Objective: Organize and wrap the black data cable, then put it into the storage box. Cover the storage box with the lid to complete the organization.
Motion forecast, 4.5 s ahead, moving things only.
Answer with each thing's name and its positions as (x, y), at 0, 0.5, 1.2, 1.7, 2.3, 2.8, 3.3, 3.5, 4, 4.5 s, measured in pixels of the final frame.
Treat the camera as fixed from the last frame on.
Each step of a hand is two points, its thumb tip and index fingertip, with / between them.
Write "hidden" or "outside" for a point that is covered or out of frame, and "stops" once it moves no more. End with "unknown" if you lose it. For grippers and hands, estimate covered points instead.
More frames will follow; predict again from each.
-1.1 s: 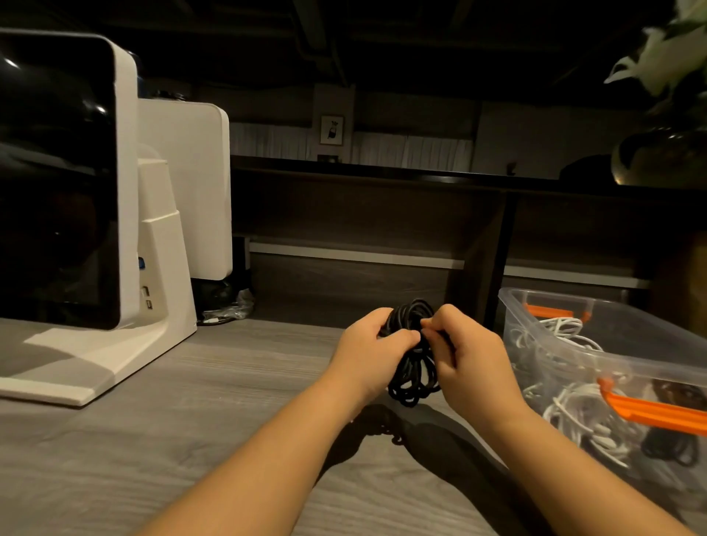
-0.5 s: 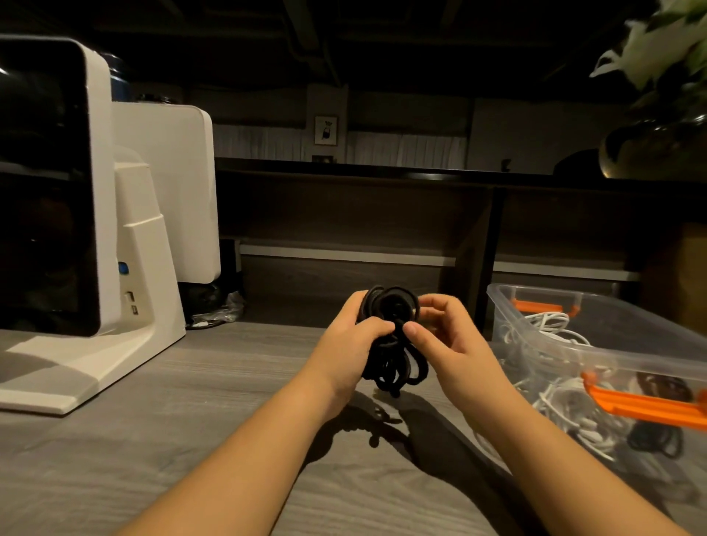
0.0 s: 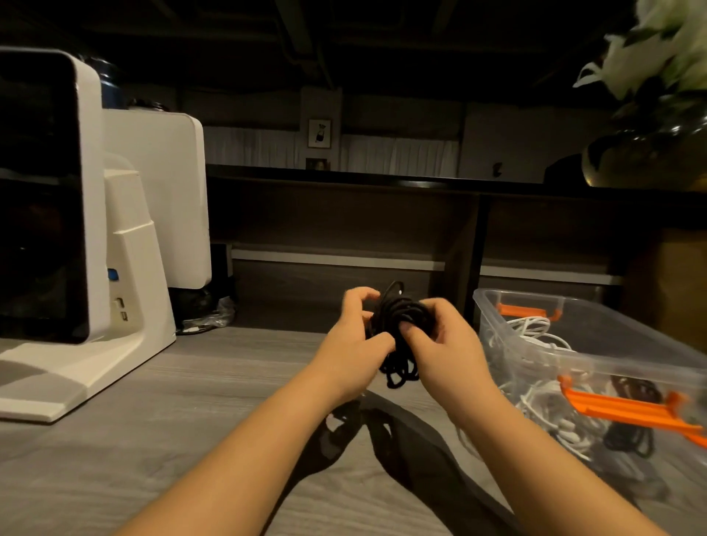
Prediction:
coiled black data cable: (399, 334) (538, 266) (601, 344) hidden hidden hidden hidden hidden hidden hidden
clear storage box with orange latches: (585, 385) (585, 385) (585, 385) (585, 385) (585, 385) (585, 385) (573, 395) (522, 384) (403, 391) (393, 375)
clear lid with orange handle: (696, 444) (696, 444) (696, 444) outside outside (555, 320) (550, 326) (504, 316) (397, 319) (393, 312)
left hand: (392, 334)/(388, 294) (529, 272)/(539, 248) (618, 295)/(597, 262) (692, 337)/(681, 336) (690, 266)/(603, 262) (508, 303)/(502, 309) (529, 309)/(537, 331) (518, 305)/(506, 327) (364, 299)/(361, 286) (315, 292)/(296, 275)
right hand: (404, 320)/(402, 309) (537, 257)/(541, 197) outside/(692, 345) (700, 431)/(702, 418) (688, 281)/outside (590, 315)/(603, 307) (616, 289)/(598, 282) (573, 295)/(577, 278) (484, 335)/(490, 339) (492, 325)/(491, 315)

